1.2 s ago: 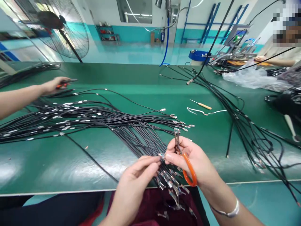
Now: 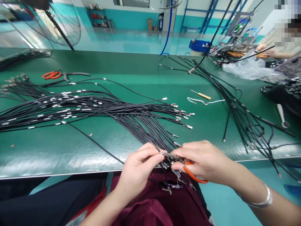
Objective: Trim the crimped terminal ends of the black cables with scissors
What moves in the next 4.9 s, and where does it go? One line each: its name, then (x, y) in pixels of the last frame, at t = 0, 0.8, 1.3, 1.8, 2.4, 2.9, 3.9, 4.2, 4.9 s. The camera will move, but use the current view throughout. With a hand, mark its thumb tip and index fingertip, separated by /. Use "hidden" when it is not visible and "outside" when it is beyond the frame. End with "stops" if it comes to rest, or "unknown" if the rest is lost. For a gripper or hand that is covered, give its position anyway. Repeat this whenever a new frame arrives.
orange-handled scissors: (187, 165) (186, 166) (187, 155) (191, 137) (187, 135) (187, 134) (196, 157) (194, 156) (193, 144)
black cable with metal terminal: (160, 152) (161, 152) (166, 142) (169, 137) (166, 134) (166, 134) (168, 144) stops
left hand: (163, 155)/(167, 161) (163, 155)/(166, 161) (168, 147)/(171, 152) (167, 139)/(174, 135) (163, 140)/(168, 137) (164, 139)/(168, 136) (165, 144)/(172, 146) (163, 144)/(170, 146) (164, 145)/(170, 144)
right hand: (174, 167)/(173, 161) (172, 166)/(173, 166) (171, 149)/(173, 145) (172, 138)/(173, 130) (169, 132)/(171, 126) (171, 130)/(172, 127) (179, 157)/(178, 171) (177, 159)/(177, 171) (175, 145)/(177, 141)

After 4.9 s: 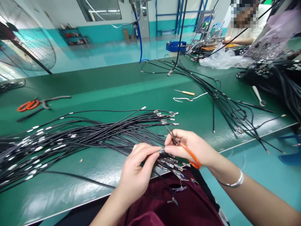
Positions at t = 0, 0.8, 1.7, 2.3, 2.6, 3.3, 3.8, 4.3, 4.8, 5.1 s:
orange-handled scissors: (183, 147) (199, 138) (179, 117) (178, 117) (177, 119) (181, 139) (183, 156) (181, 166) stops
black cable with metal terminal: hidden hidden (162, 122) (161, 123) (161, 124) (160, 137) (157, 149) (154, 157) stops
left hand: (157, 155)/(162, 152) (153, 146)/(160, 138) (162, 124)/(166, 120) (161, 126)/(163, 125) (161, 127)/(163, 128) (163, 143)/(163, 139) (159, 151)/(160, 156) (157, 159)/(156, 165) (158, 161)/(157, 167) (157, 158)/(157, 164)
right hand: (166, 152)/(169, 147) (187, 132)/(187, 132) (164, 119)/(164, 116) (163, 120)/(164, 116) (163, 122)/(164, 118) (165, 134)/(169, 132) (166, 160)/(165, 153) (166, 175)/(165, 163) (167, 174)/(166, 164) (166, 170)/(165, 161)

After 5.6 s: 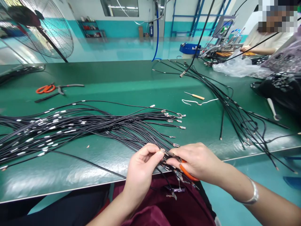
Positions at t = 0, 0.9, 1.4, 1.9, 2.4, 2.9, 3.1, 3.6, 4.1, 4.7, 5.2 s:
orange-handled scissors: (182, 165) (187, 166) (192, 155) (191, 144) (200, 170) (197, 168) (196, 168) (197, 168) (198, 170) (188, 154) (187, 129)
black cable with metal terminal: (162, 150) (164, 149) (166, 147) (169, 143) (171, 142) (169, 142) (168, 143) (168, 143) (169, 144) hidden hidden
left hand: (163, 152)/(162, 158) (164, 152)/(162, 156) (168, 149)/(165, 153) (167, 142)/(171, 143) (170, 140)/(171, 143) (170, 144)/(171, 147) (169, 144)/(171, 147) (169, 145)/(170, 148) (170, 146)/(170, 150) (165, 146)/(166, 154) (163, 137)/(164, 138)
right hand: (169, 161)/(171, 158) (173, 166)/(178, 165) (173, 151)/(173, 147) (173, 145)/(174, 144) (187, 161)/(179, 176) (181, 162)/(176, 177) (179, 162)/(176, 177) (178, 166)/(175, 178) (178, 166)/(177, 180) (181, 146)/(179, 145) (183, 124)/(180, 121)

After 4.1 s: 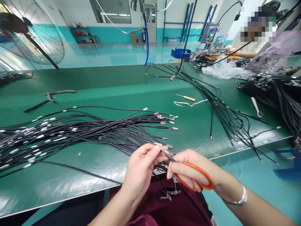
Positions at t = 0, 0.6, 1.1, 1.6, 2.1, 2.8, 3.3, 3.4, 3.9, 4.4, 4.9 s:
orange-handled scissors: (188, 169) (181, 155) (180, 130) (177, 121) (180, 116) (179, 115) (179, 114) (179, 114) (178, 115) (179, 142) (180, 160)
black cable with metal terminal: hidden hidden hidden (166, 123) (165, 119) (166, 119) (165, 120) (166, 120) (166, 119) (163, 139) (156, 149)
left hand: (161, 148)/(161, 152) (157, 149)/(159, 156) (156, 140)/(158, 140) (164, 126)/(164, 128) (160, 122)/(165, 122) (165, 119)/(168, 121) (165, 120)/(168, 119) (165, 121)/(168, 121) (165, 119)/(166, 121) (166, 143)/(168, 143) (160, 151)/(160, 154)
right hand: (169, 167)/(169, 181) (174, 147)/(171, 147) (176, 126)/(172, 123) (172, 121)/(169, 118) (171, 119)/(170, 115) (169, 117)/(168, 114) (168, 117)/(167, 114) (169, 117)/(168, 114) (168, 117)/(168, 113) (166, 138)/(168, 135) (167, 160)/(167, 155)

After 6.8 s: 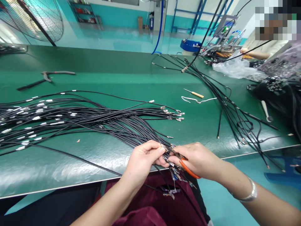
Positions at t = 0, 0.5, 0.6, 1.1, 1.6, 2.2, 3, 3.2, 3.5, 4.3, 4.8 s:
orange-handled scissors: (182, 162) (184, 161) (184, 162) (184, 161) (185, 162) (186, 163) (190, 133) (202, 146) (196, 151) stops
black cable with metal terminal: (162, 146) (162, 145) (163, 145) (163, 146) (163, 147) (164, 147) (171, 130) stops
left hand: (167, 148)/(164, 151) (167, 147)/(165, 150) (167, 147)/(165, 150) (167, 148)/(165, 151) (168, 149)/(165, 151) (168, 149)/(165, 152) (171, 129)/(173, 129) (172, 129)/(172, 131) (172, 129)/(172, 131) stops
right hand: (171, 158)/(178, 162) (171, 158)/(177, 163) (171, 160)/(180, 163) (172, 159)/(177, 159) (172, 160)/(178, 163) (173, 159)/(181, 164) (178, 131)/(177, 130) (187, 141)/(180, 146) (181, 149)/(177, 159) (179, 146)/(177, 156) (180, 149)/(180, 156)

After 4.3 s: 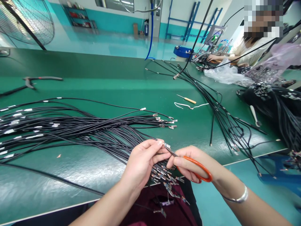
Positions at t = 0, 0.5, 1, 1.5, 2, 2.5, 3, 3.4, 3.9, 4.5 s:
orange-handled scissors: (188, 163) (190, 164) (189, 164) (189, 164) (188, 164) (188, 164) (184, 148) (183, 149) (181, 151) (180, 155)
black cable with metal terminal: (164, 144) (164, 144) (164, 145) (164, 145) (164, 146) (164, 146) (163, 145) (164, 148) (165, 151) (163, 154)
left hand: (164, 142)/(164, 145) (163, 142)/(163, 146) (164, 142)/(162, 148) (164, 142)/(162, 149) (165, 143)/(162, 150) (165, 143)/(162, 150) (163, 145)/(163, 145) (166, 149)/(165, 151) (161, 153)/(167, 148) (158, 159)/(169, 159)
right hand: (171, 160)/(169, 169) (171, 164)/(172, 170) (172, 162)/(175, 170) (172, 160)/(174, 169) (172, 161)/(175, 171) (170, 161)/(175, 171) (169, 147)/(173, 141) (167, 148)/(170, 141) (165, 152)/(169, 144) (164, 156)/(167, 148)

